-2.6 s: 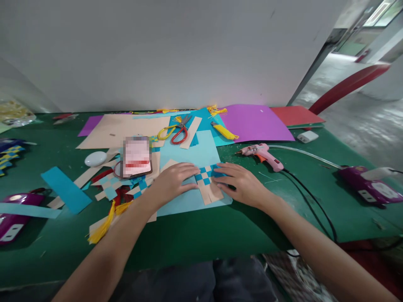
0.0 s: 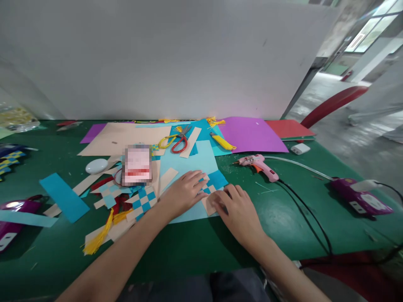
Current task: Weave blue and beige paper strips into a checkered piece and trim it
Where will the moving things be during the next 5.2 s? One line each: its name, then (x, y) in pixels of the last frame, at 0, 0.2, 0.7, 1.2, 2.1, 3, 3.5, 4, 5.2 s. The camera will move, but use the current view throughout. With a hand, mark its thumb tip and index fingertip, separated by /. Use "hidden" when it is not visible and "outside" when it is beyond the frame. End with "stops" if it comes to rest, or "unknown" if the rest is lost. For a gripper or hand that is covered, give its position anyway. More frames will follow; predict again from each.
pink hot glue gun: (258, 164) (258, 164) (258, 164) (258, 164) (256, 161) (236, 167) (234, 168) (233, 166) (257, 168)
left hand: (208, 195)/(210, 181) (207, 194)/(208, 184) (218, 186)/(211, 180) (219, 181)/(211, 182) (209, 178)/(207, 182) (206, 179)/(205, 181) (206, 179)/(205, 182) (206, 179)/(204, 182) (208, 188)/(209, 186)
right hand: (218, 201)/(218, 198) (218, 201)/(218, 200) (252, 171)/(253, 168) (232, 184)/(224, 183) (253, 168)/(249, 163) (244, 179)/(248, 172) (243, 179)/(246, 175) (242, 179)/(246, 175) (257, 179)/(268, 176)

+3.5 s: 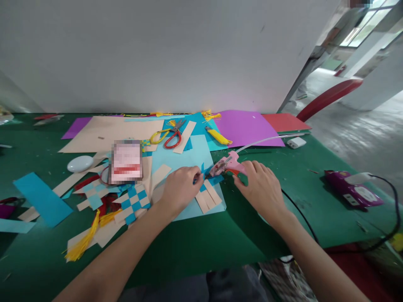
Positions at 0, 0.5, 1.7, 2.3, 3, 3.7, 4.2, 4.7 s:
blue and beige woven paper piece: (207, 186) (206, 186) (207, 185) (207, 184) (204, 185) (203, 185) (204, 187) (192, 184)
pink hot glue gun: (229, 164) (228, 162) (253, 163) (249, 165) (248, 170) stops
left hand: (200, 176)/(198, 179) (200, 176)/(198, 179) (202, 186)/(203, 183) (203, 186)/(205, 181) (200, 180)/(202, 181) (199, 182)/(204, 177) (200, 178)/(205, 173) (186, 173)/(191, 166)
right hand: (238, 175)/(241, 171) (238, 175)/(242, 171) (253, 174)/(264, 171) (249, 175)/(259, 175) (212, 188)/(206, 177) (209, 193)/(206, 176) (211, 213)/(207, 199) (205, 216)/(199, 203)

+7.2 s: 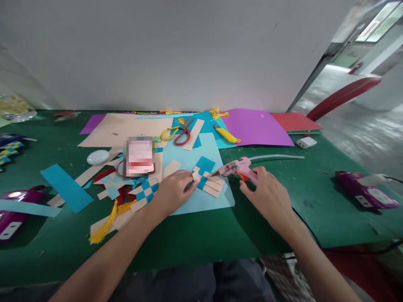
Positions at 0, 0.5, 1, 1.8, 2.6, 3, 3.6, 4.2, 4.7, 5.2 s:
pink hot glue gun: (239, 168) (228, 171) (227, 170) (258, 166) (256, 172) (256, 172) (256, 172) (256, 172) (256, 172) (252, 169)
left hand: (197, 181)/(194, 186) (197, 181)/(194, 187) (196, 182)/(195, 186) (196, 184)/(201, 181) (200, 189)/(200, 178) (202, 188)/(202, 177) (202, 188)/(202, 180) (199, 188)/(203, 179) (197, 188)/(200, 180) (195, 184)/(200, 178)
right hand: (243, 181)/(252, 176) (233, 184)/(238, 179) (236, 183)/(240, 181) (255, 177)/(269, 178) (217, 196)/(213, 187) (216, 194)/(209, 186) (217, 193)/(209, 185) (216, 185)/(209, 174) (211, 185)/(201, 171) (246, 179)/(247, 176)

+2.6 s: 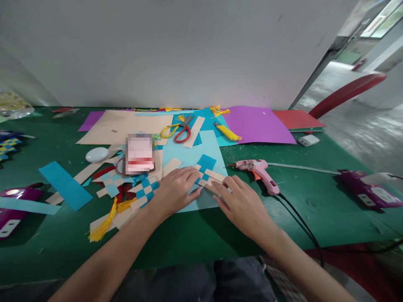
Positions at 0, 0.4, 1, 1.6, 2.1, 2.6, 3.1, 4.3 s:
left hand: (200, 186)/(201, 175) (203, 186)/(203, 175) (202, 186)/(203, 178) (200, 186)/(204, 176) (198, 185)/(201, 178) (196, 182)/(201, 175) (195, 184)/(202, 185) (199, 187)/(202, 186)
right hand: (218, 194)/(214, 185) (217, 192)/(210, 184) (218, 191)/(210, 183) (217, 183)/(209, 172) (212, 183)/(202, 169) (248, 177)/(249, 174) (214, 199)/(206, 189) (215, 196)/(208, 188)

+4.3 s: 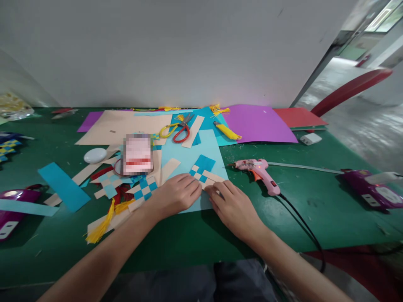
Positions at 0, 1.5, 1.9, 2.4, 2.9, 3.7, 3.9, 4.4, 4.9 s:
pink hot glue gun: (259, 170) (257, 167) (257, 166) (258, 166) (257, 166) (235, 164) (235, 164) (233, 162) (237, 164)
left hand: (197, 188)/(200, 187) (194, 180)/(201, 178) (207, 174)/(207, 174) (208, 174)/(210, 172) (204, 172)/(209, 172) (200, 172)/(201, 174) stops
right hand: (214, 198)/(206, 189) (263, 177)/(266, 171) (252, 179)/(266, 177) (256, 175)/(266, 176) (256, 176)/(265, 175) (238, 175)/(245, 171) stops

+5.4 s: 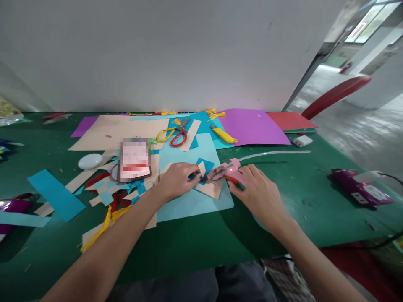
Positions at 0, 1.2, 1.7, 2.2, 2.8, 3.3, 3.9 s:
pink hot glue gun: (229, 170) (260, 166) stops
right hand: (233, 181)/(239, 177) (259, 173)/(267, 174) (223, 193)/(220, 187) (216, 200)/(211, 187) (216, 195)/(211, 190) (214, 198)/(201, 190) (211, 203)/(200, 190)

